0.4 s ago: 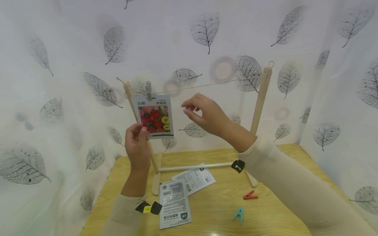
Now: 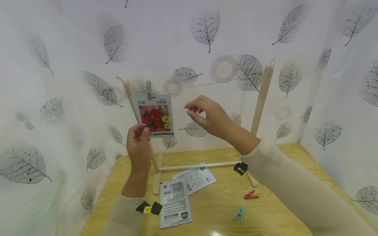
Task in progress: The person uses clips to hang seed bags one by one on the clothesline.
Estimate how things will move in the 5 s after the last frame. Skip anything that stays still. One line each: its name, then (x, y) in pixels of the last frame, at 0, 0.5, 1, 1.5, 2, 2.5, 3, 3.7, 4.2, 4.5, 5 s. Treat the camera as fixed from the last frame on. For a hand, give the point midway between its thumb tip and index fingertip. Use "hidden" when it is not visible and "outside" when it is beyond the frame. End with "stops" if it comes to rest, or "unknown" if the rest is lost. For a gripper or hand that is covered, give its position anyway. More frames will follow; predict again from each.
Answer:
left hand: (145, 126) (148, 130) (148, 133) (151, 137) (157, 142) (163, 146) (166, 152) (167, 155) (169, 157) (169, 159) (169, 161)
right hand: (187, 110) (189, 116) (194, 121) (200, 126) (205, 131) (210, 138) (216, 143) (219, 146) (221, 149) (222, 151) (227, 154)

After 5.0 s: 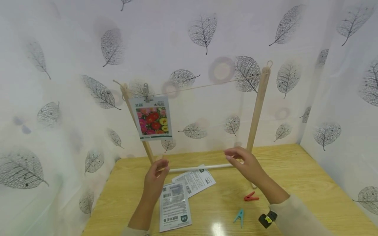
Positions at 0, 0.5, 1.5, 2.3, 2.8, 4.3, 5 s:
left hand: (167, 164) (167, 166) (167, 171) (168, 176) (168, 178) (170, 188) (169, 192)
right hand: (226, 156) (231, 160) (236, 168) (239, 175) (243, 179) (248, 189) (249, 194)

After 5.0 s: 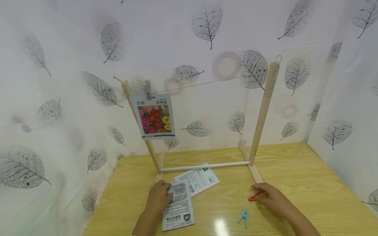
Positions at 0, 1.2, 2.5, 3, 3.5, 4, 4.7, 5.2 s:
silver seed packet with printed text and green logo: (178, 205) (179, 205) (181, 204) (183, 202) (184, 201) stops
red clothespin: (254, 197) (252, 197) (252, 196) (251, 196) (251, 196) (251, 195) (251, 192) (251, 187)
left hand: (172, 190) (172, 189) (172, 187) (172, 184) (173, 182) stops

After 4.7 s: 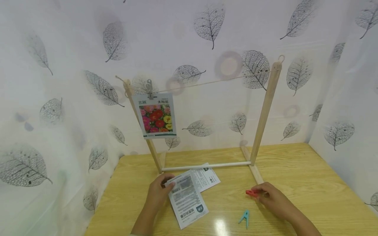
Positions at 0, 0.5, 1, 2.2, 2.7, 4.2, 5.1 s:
silver seed packet with printed text and green logo: (187, 199) (187, 199) (187, 198) (186, 197) (186, 195) (186, 193) (186, 191)
red clothespin: (252, 193) (252, 188) (252, 185) (251, 183) (249, 181) (250, 179) (250, 176)
right hand: (254, 194) (254, 189) (254, 188) (254, 185) (253, 183) (254, 181) (254, 178)

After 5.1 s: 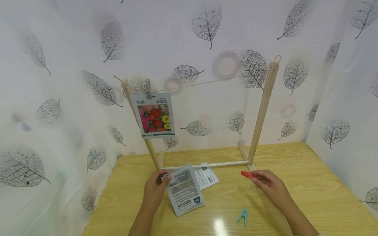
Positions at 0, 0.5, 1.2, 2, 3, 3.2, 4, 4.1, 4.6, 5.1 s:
silver seed packet with printed text and green logo: (184, 191) (184, 189) (185, 187) (185, 185) (185, 185) (185, 184) (186, 181) (186, 181) (186, 179) (185, 177)
red clothespin: (248, 174) (248, 173) (248, 172) (248, 171) (248, 170) (248, 169) (247, 168) (247, 167) (245, 165) (243, 163)
left hand: (170, 175) (170, 174) (169, 173) (170, 171) (171, 170) (171, 169) (172, 167) (172, 166) (173, 165) (172, 162)
right hand: (252, 176) (251, 176) (251, 174) (251, 174) (252, 172) (252, 172) (251, 170) (251, 169) (249, 167) (247, 165)

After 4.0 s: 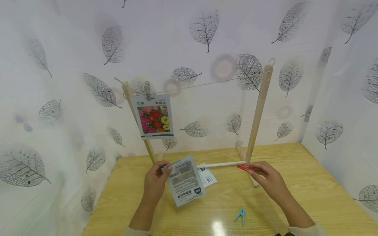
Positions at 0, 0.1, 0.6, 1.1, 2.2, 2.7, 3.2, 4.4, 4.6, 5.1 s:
silver seed packet with printed text and green logo: (184, 181) (185, 181) (185, 178) (184, 177) (185, 172) (185, 171) (185, 169) (186, 165) stops
red clothespin: (245, 168) (244, 167) (242, 164) (240, 163) (238, 157) (236, 156) (235, 153) (233, 148) (232, 148) (231, 146)
left hand: (171, 167) (171, 167) (172, 165) (171, 163) (172, 157) (171, 155) (172, 154) (172, 150) (173, 149) (173, 146)
right hand: (248, 169) (248, 169) (246, 167) (244, 165) (243, 160) (241, 158) (241, 154) (239, 150) stops

